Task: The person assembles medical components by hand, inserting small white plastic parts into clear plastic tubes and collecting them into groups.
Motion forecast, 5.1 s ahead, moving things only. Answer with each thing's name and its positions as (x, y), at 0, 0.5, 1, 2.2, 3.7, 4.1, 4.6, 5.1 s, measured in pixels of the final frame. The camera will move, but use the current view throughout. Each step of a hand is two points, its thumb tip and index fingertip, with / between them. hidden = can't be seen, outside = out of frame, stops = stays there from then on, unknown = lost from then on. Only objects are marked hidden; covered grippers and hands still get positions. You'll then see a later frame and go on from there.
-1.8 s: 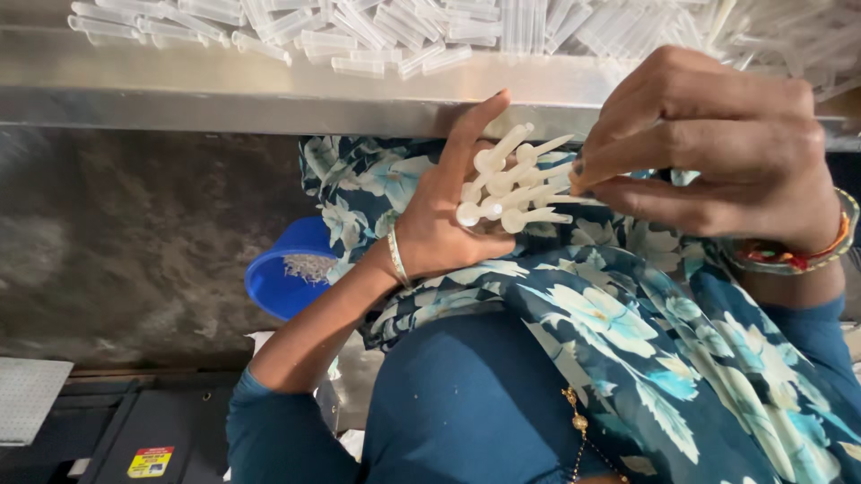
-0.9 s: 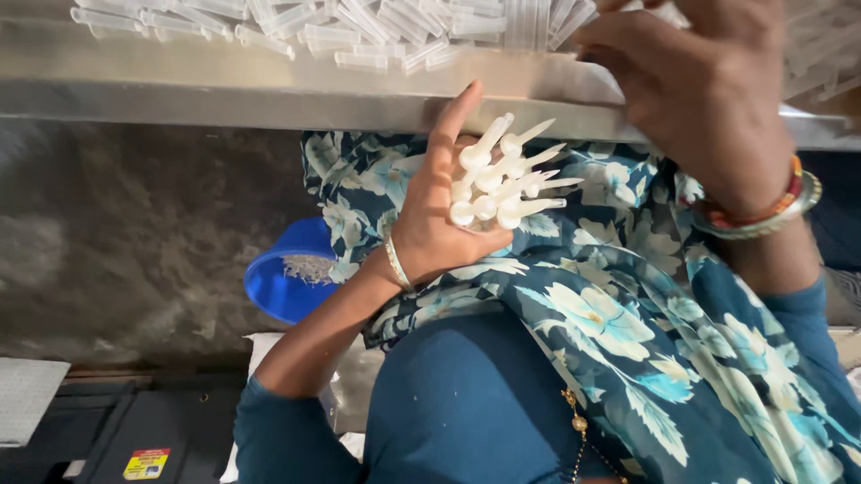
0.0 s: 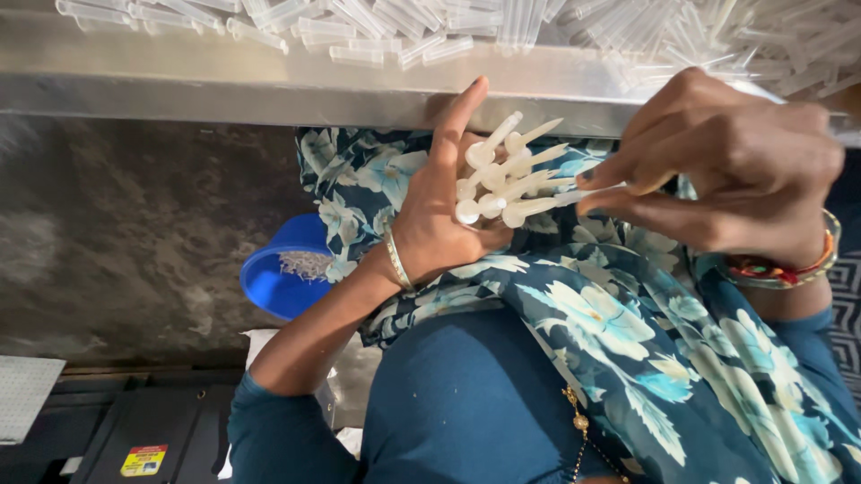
bunch of white plastic spikes: (503, 177) (490, 172) (482, 170) (471, 176) (474, 179) (486, 190) (475, 179) (484, 188)
left hand: (511, 223)/(473, 85) (506, 219)/(462, 91) (498, 224)/(453, 93) (488, 227)/(442, 104) (491, 232)/(457, 106) (499, 239)/(475, 113) (490, 234)/(455, 106) (493, 232)/(463, 110)
right hand: (618, 210)/(620, 192) (632, 149)/(636, 132) (618, 58)/(605, 50) (613, 159)/(604, 139) (596, 140)/(597, 116) (560, 175)/(572, 154) (613, 45)/(583, 33) (561, 206)/(554, 174)

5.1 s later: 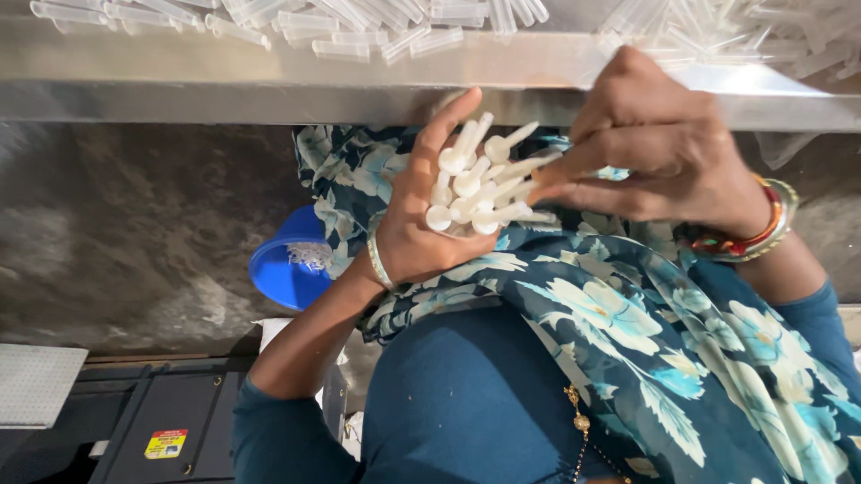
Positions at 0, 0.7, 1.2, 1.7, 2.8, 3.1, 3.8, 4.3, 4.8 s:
bunch of white plastic spikes: (484, 183) (482, 180) (496, 189) (478, 180) (487, 175) (488, 186) (501, 206) (494, 197) (498, 205)
left hand: (494, 228)/(462, 102) (493, 231)/(459, 103) (496, 232)/(477, 104) (495, 231)/(455, 104) (501, 225)/(457, 93) (494, 239)/(461, 96) (515, 245)/(516, 184) (504, 243)/(500, 163) (503, 251)/(504, 145)
right hand: (563, 203)/(555, 169) (601, 71)/(597, 51) (563, 169)/(581, 147) (616, 29)/(619, 11) (613, 37)/(624, 26) outside (558, 182)/(561, 152) (562, 33)/(569, 18) (570, 222)/(556, 193)

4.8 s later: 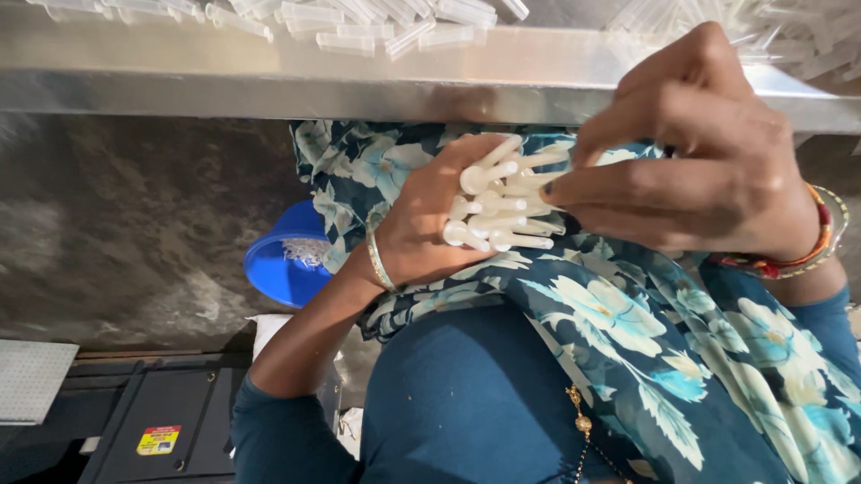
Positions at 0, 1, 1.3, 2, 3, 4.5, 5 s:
bunch of white plastic spikes: (500, 199) (127, 46) hidden hidden hidden hidden hidden
left hand: (506, 246)/(507, 138) (202, 8)/outside unknown
right hand: (575, 216)/(560, 187) (651, 85)/(661, 59) (650, 88)/(655, 64) (672, 13)/outside (690, 76)/(715, 58) outside unknown

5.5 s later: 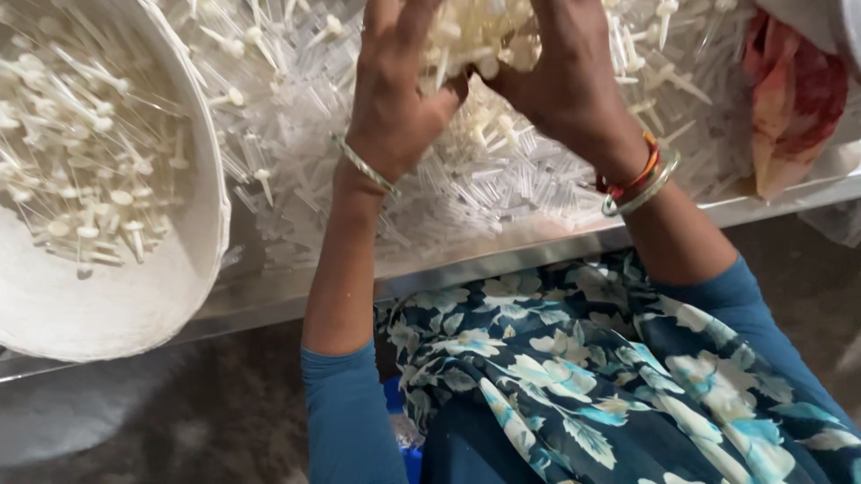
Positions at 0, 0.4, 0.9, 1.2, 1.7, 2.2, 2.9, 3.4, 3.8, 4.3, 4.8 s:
small bunch of white plastic spikes: hidden hidden hidden hidden hidden hidden (430, 146) (454, 125) (491, 196) (442, 146) (511, 111)
loose heap of white plastic spikes: (482, 38) (489, 89) (482, 102) (473, 81) (484, 116) (484, 116) (484, 116) (484, 116) (484, 116) (484, 116) hidden
left hand: (454, 74)/outside (438, 154)/(473, 113) (452, 190)/(446, 112) (462, 101)/(438, 46) (431, 130)/(435, 106) (447, 187)/(439, 156) (443, 157)/(421, 141) (460, 137)/(460, 108) (487, 213)/(476, 192) (475, 149)/(463, 134) (487, 114)/(492, 102)

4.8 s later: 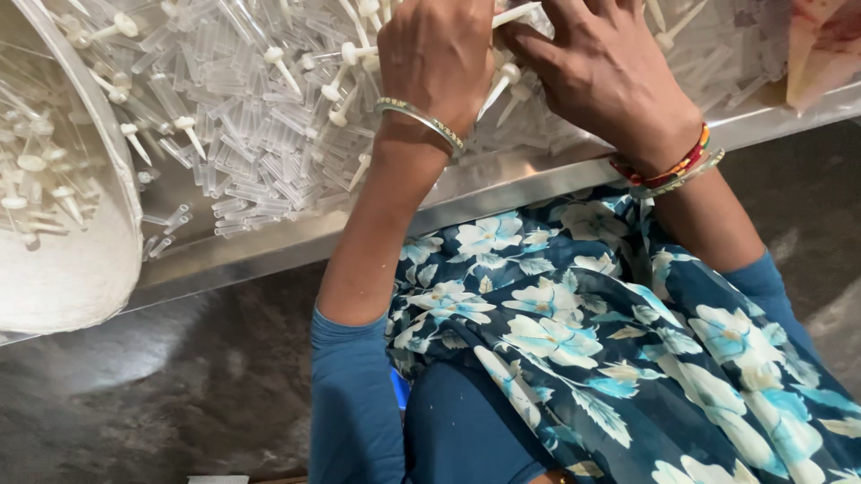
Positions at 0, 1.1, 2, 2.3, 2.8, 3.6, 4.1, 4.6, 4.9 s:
small bunch of white plastic spikes: (500, 19) (490, 66) (451, 219) (466, 232) (466, 239) (462, 230) (476, 236) (460, 232) (463, 235)
left hand: (469, 25)/(473, 8) (553, 119)/(514, 34) (481, 241)/(466, 194) (492, 256)/(480, 209) (498, 259)/(493, 227) (492, 251)/(477, 210) (499, 255)/(483, 211) (490, 252)/(477, 213) (492, 254)/(486, 227)
right hand: (548, 56)/(512, 36) (522, 108)/(535, 50) (570, 114)/(568, 83) (571, 76)/(544, 65) (540, 224)/(533, 203) (537, 135)/(529, 127) (507, 251)/(520, 230) (510, 108)/(503, 98) (533, 148)/(518, 133)

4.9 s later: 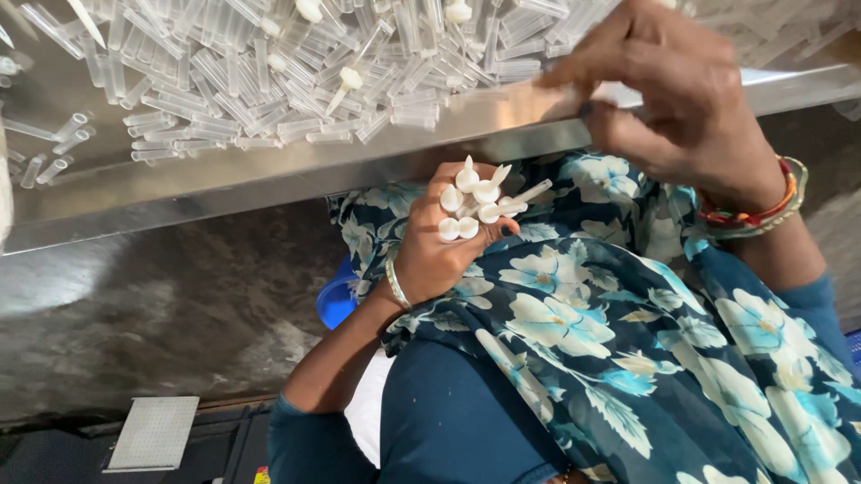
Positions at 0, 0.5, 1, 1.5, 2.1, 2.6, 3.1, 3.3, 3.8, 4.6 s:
small bunch of white plastic spikes: (474, 203) (502, 222) (488, 203) (504, 208) (492, 202) (499, 205) (515, 218) (496, 198) stops
left hand: (505, 227)/(502, 196) (514, 243)/(515, 158) (515, 230)/(519, 204) (503, 232)/(512, 156) (510, 227)/(504, 153) (513, 227)/(504, 154) (516, 239)/(517, 172) (515, 228)/(509, 164) (518, 228)/(512, 162) (511, 225)/(509, 161)
right hand: (581, 105)/(567, 84) (555, 213)/(541, 192) (574, 44)/(576, 35) (568, 204)/(581, 174) unknown

